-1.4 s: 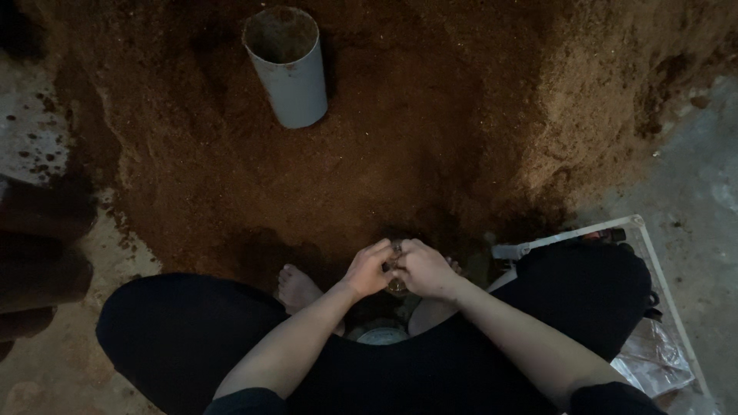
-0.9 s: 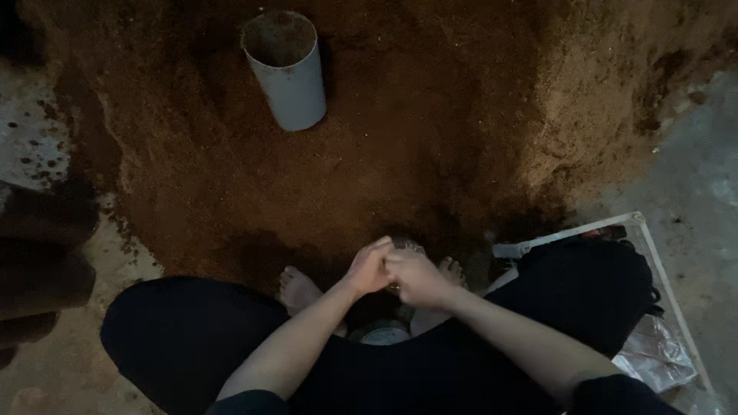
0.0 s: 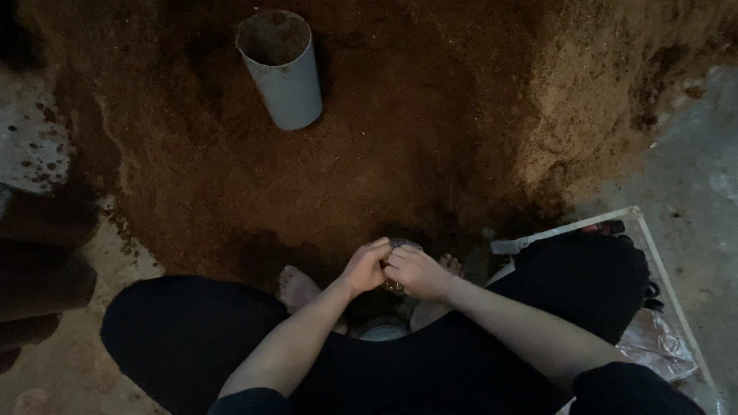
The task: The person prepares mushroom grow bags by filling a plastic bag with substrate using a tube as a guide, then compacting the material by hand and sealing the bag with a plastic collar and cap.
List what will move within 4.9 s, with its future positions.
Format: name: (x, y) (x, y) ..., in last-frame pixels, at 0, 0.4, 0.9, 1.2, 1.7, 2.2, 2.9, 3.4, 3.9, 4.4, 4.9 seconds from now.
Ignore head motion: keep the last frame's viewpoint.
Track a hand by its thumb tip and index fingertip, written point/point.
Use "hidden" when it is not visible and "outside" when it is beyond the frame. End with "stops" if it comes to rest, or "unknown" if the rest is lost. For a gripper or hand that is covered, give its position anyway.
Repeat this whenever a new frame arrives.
black plastic collar with cap: hidden (386, 262) (389, 259) (390, 254) (392, 244) (397, 254) (401, 248) (399, 252) (399, 252) (388, 251) hidden
left hand: (392, 271)/(385, 263) (396, 272)/(390, 265) (397, 267)/(394, 257) (394, 264)/(393, 256) (389, 256)/(389, 229) (406, 263)/(403, 252) (401, 264)/(393, 261) (397, 266)/(390, 260) (395, 267)/(388, 253) (385, 261)/(391, 242) (386, 247)/(397, 233)
right hand: (389, 277)/(388, 273) (392, 283)/(400, 281) (393, 272)/(395, 256) (394, 277)/(396, 257) (392, 262)/(394, 245) (395, 265)/(401, 231) (400, 258)/(401, 245) (393, 266)/(396, 249) (399, 267)/(398, 251) (395, 269)/(388, 250) (389, 267)/(393, 260)

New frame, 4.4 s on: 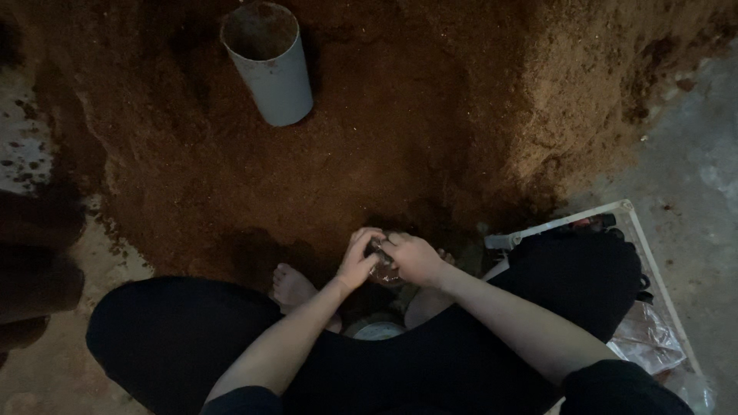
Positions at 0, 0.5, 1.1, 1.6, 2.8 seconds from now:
clear plastic bag filled with brown substrate: (387, 270) (383, 269) (384, 270) (385, 267) (307, 253)
black plastic collar with cap: (381, 248) hidden hidden (392, 253) (299, 237)
left hand: (378, 258)/(384, 239) (378, 244)/(390, 229) (381, 240)/(393, 232) (382, 237)/(391, 229) (262, 229)/(279, 226)
right hand: (388, 266)/(381, 247) (382, 264)/(386, 257) (386, 258)/(385, 253) (381, 268)/(388, 239) (330, 281)/(304, 229)

